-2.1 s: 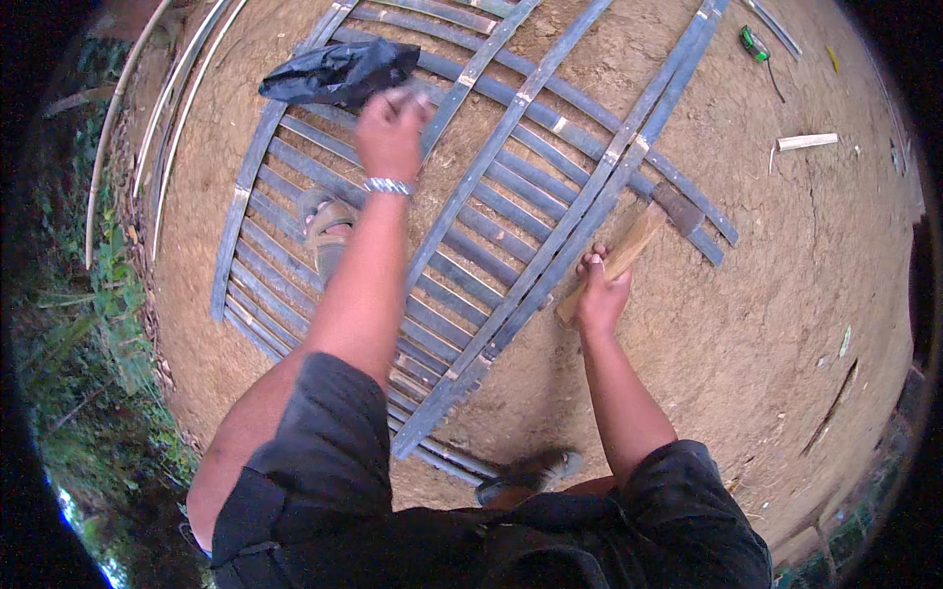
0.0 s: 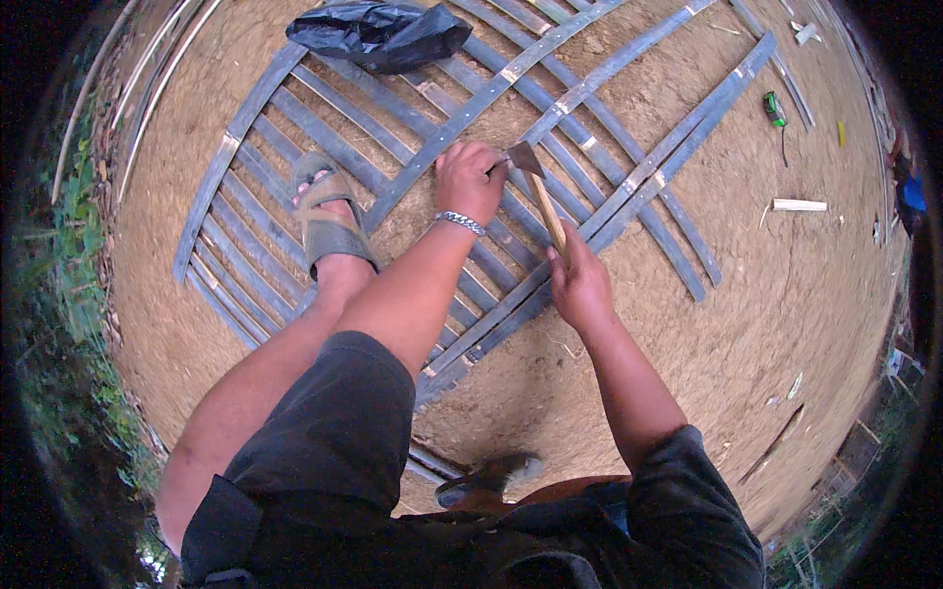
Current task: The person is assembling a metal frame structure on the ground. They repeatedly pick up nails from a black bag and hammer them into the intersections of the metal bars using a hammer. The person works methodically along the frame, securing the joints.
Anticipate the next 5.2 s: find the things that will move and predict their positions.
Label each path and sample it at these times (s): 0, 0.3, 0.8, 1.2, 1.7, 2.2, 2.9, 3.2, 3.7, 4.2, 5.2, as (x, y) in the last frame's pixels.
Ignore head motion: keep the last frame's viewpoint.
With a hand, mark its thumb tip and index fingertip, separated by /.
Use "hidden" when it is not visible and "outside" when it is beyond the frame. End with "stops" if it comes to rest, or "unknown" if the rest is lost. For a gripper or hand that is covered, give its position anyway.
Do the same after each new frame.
hatchet with wooden handle: (542, 199) (547, 189) (544, 193) (554, 190) (551, 200) (592, 200) (611, 208) (578, 200) (626, 210) (606, 210) (603, 208)
left hand: (503, 165)/(497, 163) (504, 162)/(498, 160) (505, 168)/(501, 160) (502, 168)/(498, 160) (476, 163)/(473, 143) (473, 163)/(472, 142) (476, 161)/(474, 143) (476, 162)/(472, 142) (471, 152)/(462, 135) (372, 31)/(372, 29) outside
right hand: (552, 252)/(564, 218) (555, 248)/(565, 210) (557, 249)/(565, 213) (561, 248)/(569, 214) (559, 263)/(569, 230) (564, 246)/(580, 208) (569, 242)/(578, 211) (557, 245)/(565, 217) (586, 222)/(592, 224) (565, 226)/(569, 228) (563, 225)/(569, 224)

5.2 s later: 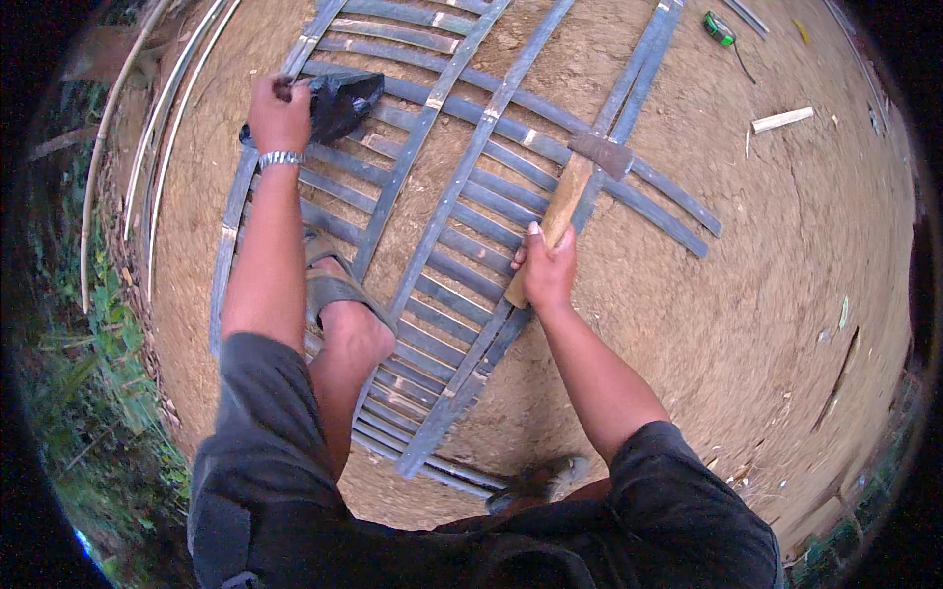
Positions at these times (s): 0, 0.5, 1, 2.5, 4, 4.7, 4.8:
hatchet with wooden handle: (567, 196) (617, 227) (613, 223) (619, 223) (589, 227) (579, 220) (586, 216)
small metal nail: hidden hidden hidden hidden (536, 261) (537, 273) (493, 211)
left hand: (299, 83)/(285, 81) (437, 179)/(445, 154) (438, 176)/(438, 140) (445, 178)/(430, 136) (534, 249)/(527, 248) (534, 273)/(528, 264) (493, 216)/(485, 212)
right hand: (533, 225)/(541, 222) (585, 239)/(589, 232) (579, 236)/(585, 227) (582, 234)/(587, 226) (538, 268)/(556, 262) (563, 285)/(575, 266) (566, 278)/(580, 254)

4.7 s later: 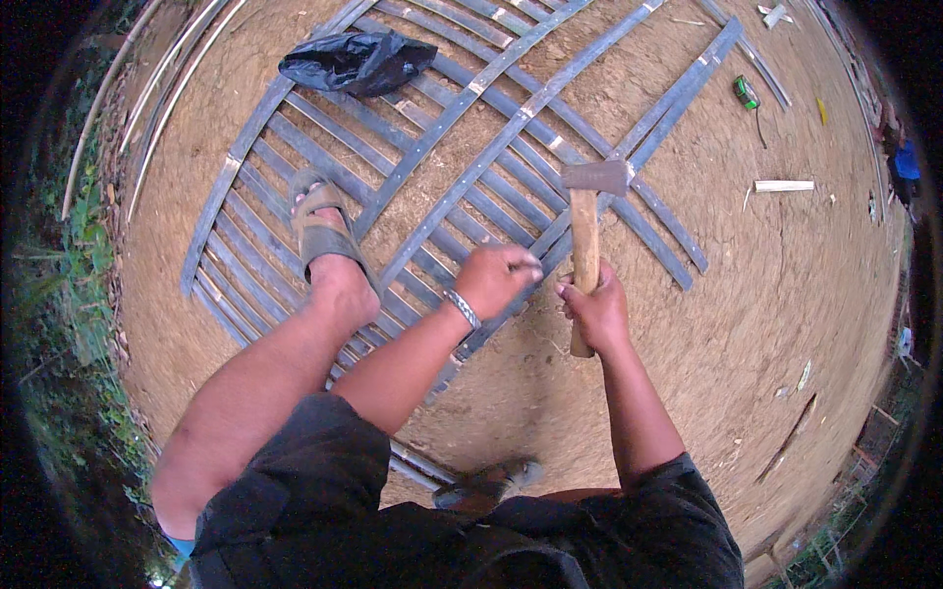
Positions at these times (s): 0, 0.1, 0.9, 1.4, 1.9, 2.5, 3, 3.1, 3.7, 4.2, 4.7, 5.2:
hatchet with wooden handle: (586, 228) (593, 227) (595, 222) (561, 209) (535, 176) (535, 168) (535, 176) (540, 171) (519, 190) (531, 199) (534, 180) (544, 170)
small metal nail: (536, 269) (506, 202) (493, 146) (498, 146) (499, 146) (496, 148) (499, 151) (500, 151) hidden hidden (491, 146) (493, 149)
left hand: (535, 269)/(529, 259) (506, 206)/(498, 202) (494, 145)/(486, 142) (496, 146)/(491, 143) (496, 150)/(492, 147) (491, 154)/(488, 149) (494, 157)/(492, 150) (494, 158)/(491, 152) (484, 165)/(478, 159) (486, 169)/(482, 157) (485, 150)/(483, 133) (488, 151)/(485, 144)
right hand: (559, 285)/(573, 271) (562, 280)/(579, 261) (559, 255)/(569, 253) (533, 258)/(549, 244) (543, 227)/(555, 199) (546, 224)/(556, 194) (550, 229)/(556, 198) (553, 225)/(560, 192) (533, 238)/(541, 210) (536, 247)/(544, 230) (545, 232)/(556, 199) (549, 222)/(560, 189)

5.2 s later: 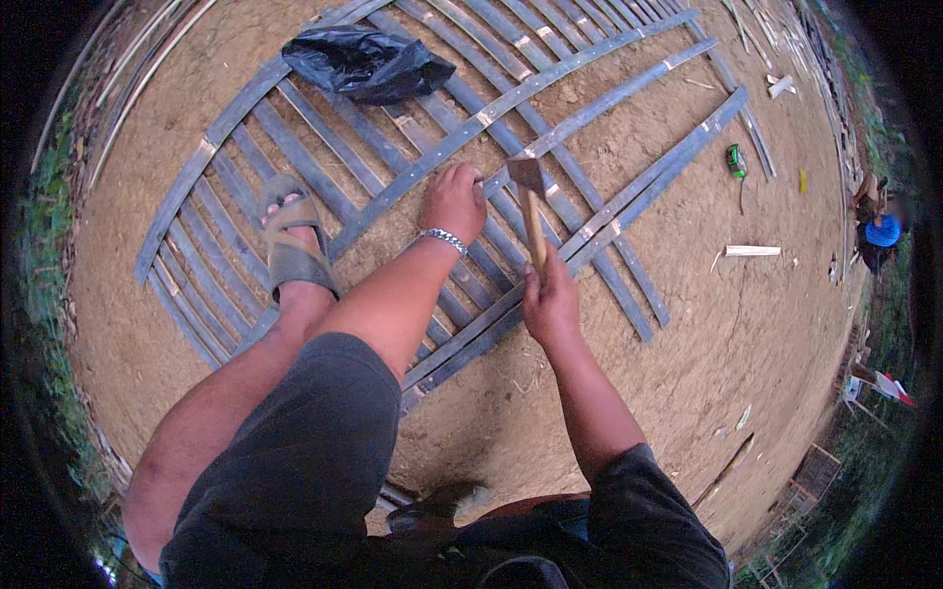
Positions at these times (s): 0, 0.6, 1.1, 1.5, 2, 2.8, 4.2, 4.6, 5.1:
hatchet with wooden handle: (532, 216) (522, 228) (549, 226) (572, 226) (607, 267) (611, 269) (604, 277) (606, 279) (619, 279)
left hand: (476, 184)/(474, 176) (476, 186)/(474, 178) (472, 184)/(471, 176) (474, 185)/(470, 175) (485, 187)/(484, 145) (486, 189)/(478, 143) (340, 65)/(343, 60) (352, 67)/(364, 61) (345, 35)/(336, 35)
right hand: (528, 268)/(544, 237) (529, 279)/(541, 246) (531, 266)/(545, 239) (552, 269)/(570, 246) (565, 277)/(571, 275) (569, 274)/(576, 273) (569, 279)/(570, 279) (572, 280)/(572, 282) (585, 277)/(587, 278)

